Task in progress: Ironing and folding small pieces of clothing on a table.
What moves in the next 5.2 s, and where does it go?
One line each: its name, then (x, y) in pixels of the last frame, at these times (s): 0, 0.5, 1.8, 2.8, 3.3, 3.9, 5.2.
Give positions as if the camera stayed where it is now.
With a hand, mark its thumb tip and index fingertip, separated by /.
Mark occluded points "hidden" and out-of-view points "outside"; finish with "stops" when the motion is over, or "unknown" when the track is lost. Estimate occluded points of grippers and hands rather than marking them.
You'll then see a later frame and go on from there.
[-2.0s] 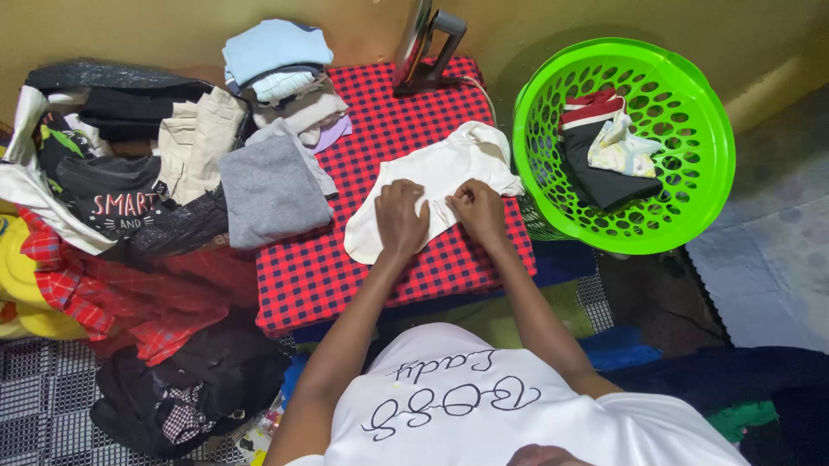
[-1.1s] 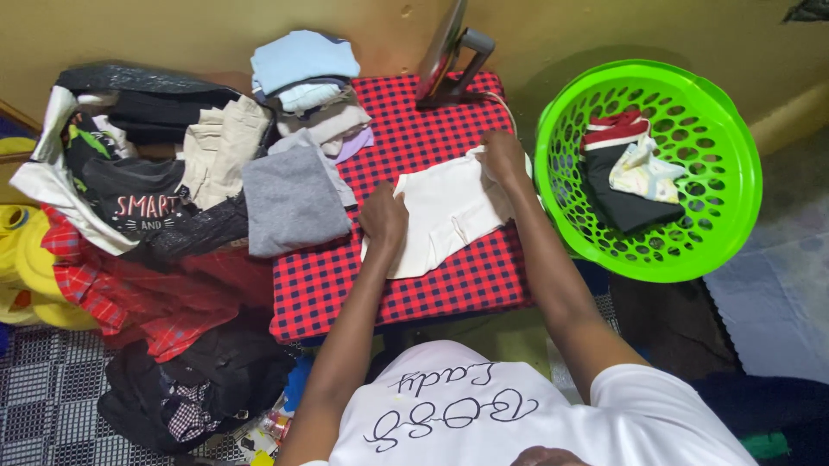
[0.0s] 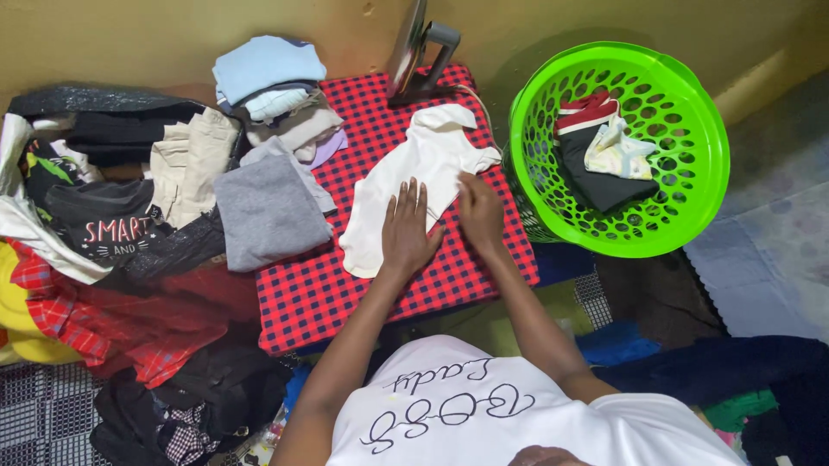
left hand: (442, 227)/(420, 184) (429, 217)/(428, 216) (441, 190)/(436, 184) (443, 152)/(434, 152) (439, 152)/(432, 153) (431, 153)/(431, 148) (370, 192)/(354, 188)
right hand: (458, 187)/(459, 176) (477, 165)/(472, 170) (443, 182)/(466, 158) (455, 180)/(471, 157) (466, 173)/(471, 149) (449, 181)/(451, 158) (447, 106)/(449, 117)

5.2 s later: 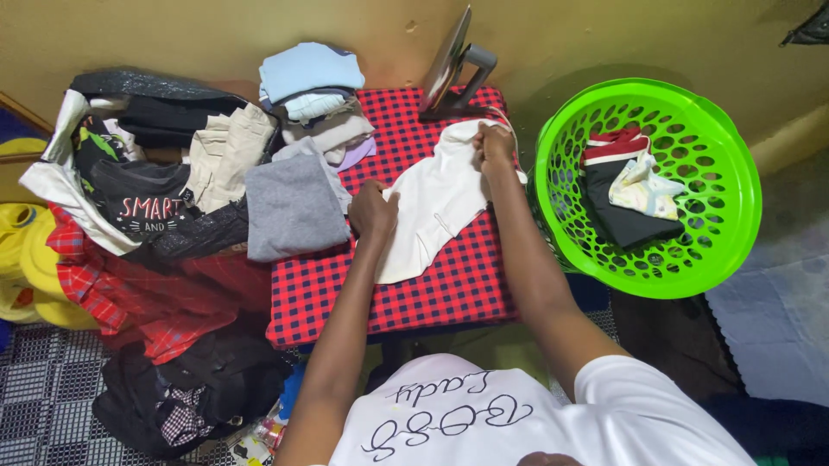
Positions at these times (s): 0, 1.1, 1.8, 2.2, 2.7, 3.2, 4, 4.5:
white baby bodysuit: (434, 197) (442, 206) (443, 199) (446, 204) (450, 206) (435, 210) stops
left hand: (397, 194)/(382, 188) (449, 205)/(433, 165) (448, 195)/(434, 184) (443, 197)/(431, 189) (467, 222)/(442, 183) (408, 204)/(394, 198) (404, 203)/(394, 198) (407, 206)/(410, 205)
right hand: (480, 120)/(481, 130) (476, 176)/(475, 182) (487, 174)/(481, 161) (491, 166)/(491, 159) (468, 199)/(485, 173) (468, 192)/(481, 172) (435, 199)/(431, 181) (436, 203)/(437, 195)

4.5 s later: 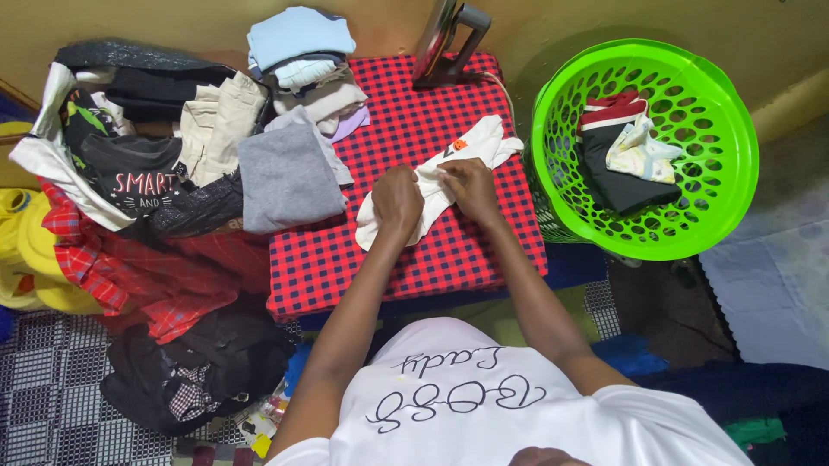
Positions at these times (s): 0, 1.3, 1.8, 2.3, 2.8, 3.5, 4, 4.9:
white baby bodysuit: (434, 181) (464, 175) (460, 175) stops
clothes iron with gray handle: (447, 41) (447, 41) (465, 31) (515, 28) (506, 143) (489, 174) (496, 166) (504, 152)
left hand: (410, 181)/(412, 179) (472, 189)/(462, 154) (473, 188)/(460, 149) (474, 188)/(460, 150) (459, 179)/(455, 167) (455, 181)/(453, 173) (454, 184)/(455, 175) (478, 172)/(473, 145)
right hand: (439, 176)/(440, 169) (522, 129)/(505, 139) (489, 26)/(494, 20) (537, 24)/(535, 20) (502, 128)/(524, 125) (478, 162)/(504, 153) (490, 144)/(514, 139) (503, 131)/(529, 133)

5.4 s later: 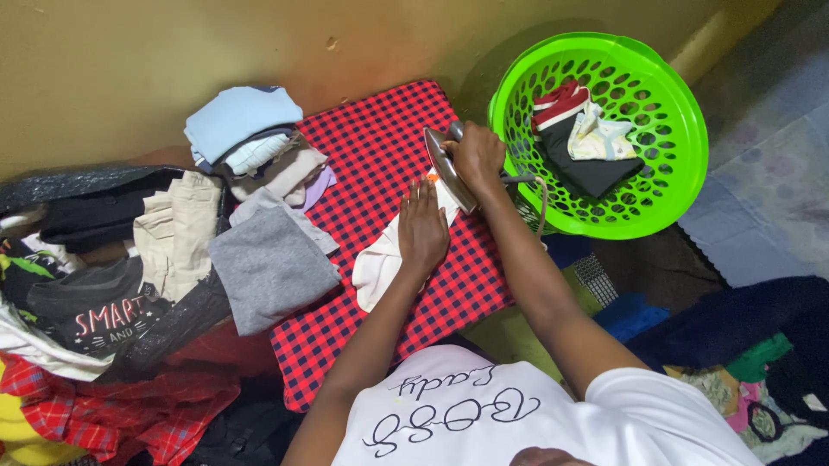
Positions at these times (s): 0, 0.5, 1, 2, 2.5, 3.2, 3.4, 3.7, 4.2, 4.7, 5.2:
clothes iron with gray handle: (452, 167) (422, 46) (393, 68) (387, 85) stops
left hand: (442, 207)/(427, 181) (441, 203)/(428, 178) (438, 195)/(425, 170) (444, 209)/(428, 181) (429, 226)/(398, 196) (385, 244)/(353, 237) (370, 246)/(362, 241) (370, 232)/(355, 216) (397, 202)/(383, 190) (405, 227)/(380, 212) (413, 238)/(388, 215)
right hand: (442, 146)/(466, 139) (426, 26)/(435, 20) (430, 22)/(413, 40) (422, 195)/(421, 168) (422, 178)/(435, 147) (415, 288)/(411, 265) (404, 301)/(401, 278) (420, 265)/(414, 259) (450, 222)/(456, 219) (448, 204)/(454, 190) (444, 198)/(454, 177)

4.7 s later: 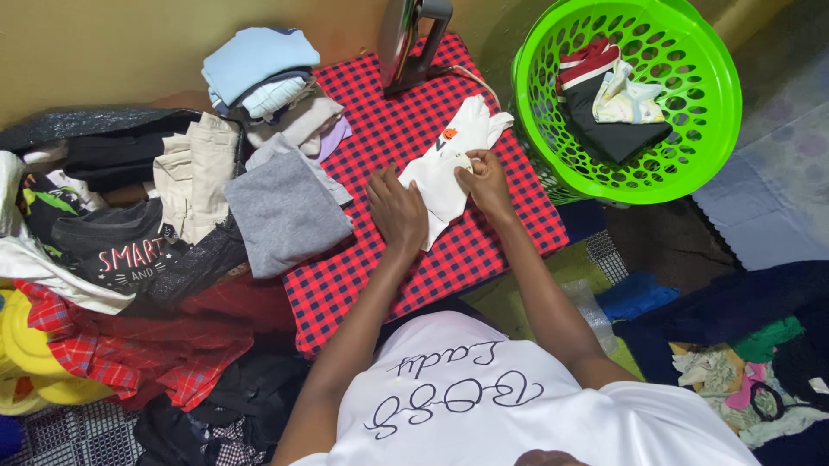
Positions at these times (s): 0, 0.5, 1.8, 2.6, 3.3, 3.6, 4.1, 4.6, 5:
clothes iron with gray handle: (409, 43) (409, 43) (409, 43) (434, 40) (467, 158) (461, 194) (461, 197) (452, 185) (451, 185)
left hand: (414, 183)/(390, 166) (421, 196)/(398, 170) (446, 199)/(423, 165) (441, 179)/(417, 151) (405, 173)/(397, 177) (403, 180)/(395, 180) (394, 175)/(386, 179) (395, 177)/(388, 180) (404, 201)/(387, 209)
right hand: (459, 166)/(466, 152) (456, 159)/(467, 138) (437, 155)/(448, 121) (450, 18)/(450, 24) (467, 141)/(489, 130) (442, 181)/(463, 162) (442, 191)/(464, 169) (434, 180)/(453, 157) (435, 176)/(457, 155)

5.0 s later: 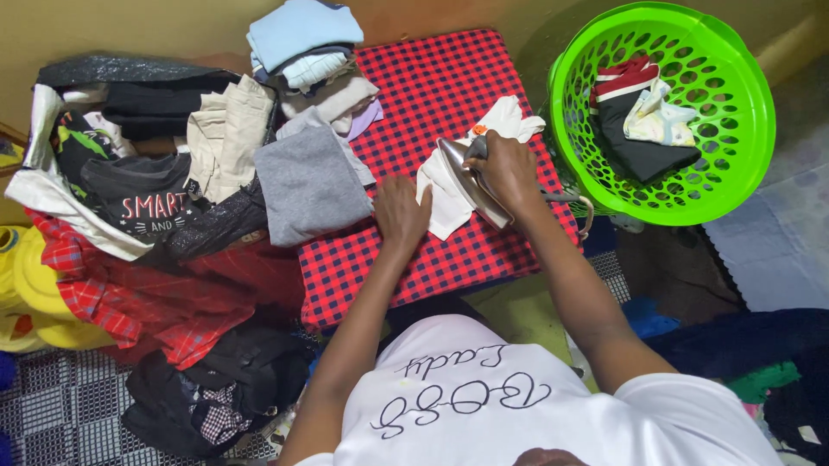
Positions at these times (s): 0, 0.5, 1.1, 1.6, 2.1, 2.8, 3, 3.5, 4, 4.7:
clothes iron with gray handle: (475, 177) (482, 192) (474, 186) (478, 201) (474, 183) (493, 196) (481, 173) (506, 189) (499, 164) (496, 141)
left hand: (428, 186)/(410, 192) (414, 192)/(397, 192) (409, 196)/(393, 196) (409, 192)/(392, 188) (426, 158)/(416, 161) (432, 159)/(416, 164) (445, 165)/(418, 161) (450, 159)/(449, 137) (473, 164)/(465, 137) (474, 163)/(463, 133)
right hand: (463, 165)/(487, 148) (471, 176)/(487, 158) (456, 193)/(468, 169) (464, 195)/(475, 169) (459, 169)/(481, 152) (478, 184)/(503, 169) (470, 160)/(492, 149) (493, 171)/(519, 160) (492, 148)/(516, 138) (490, 123)/(513, 114)

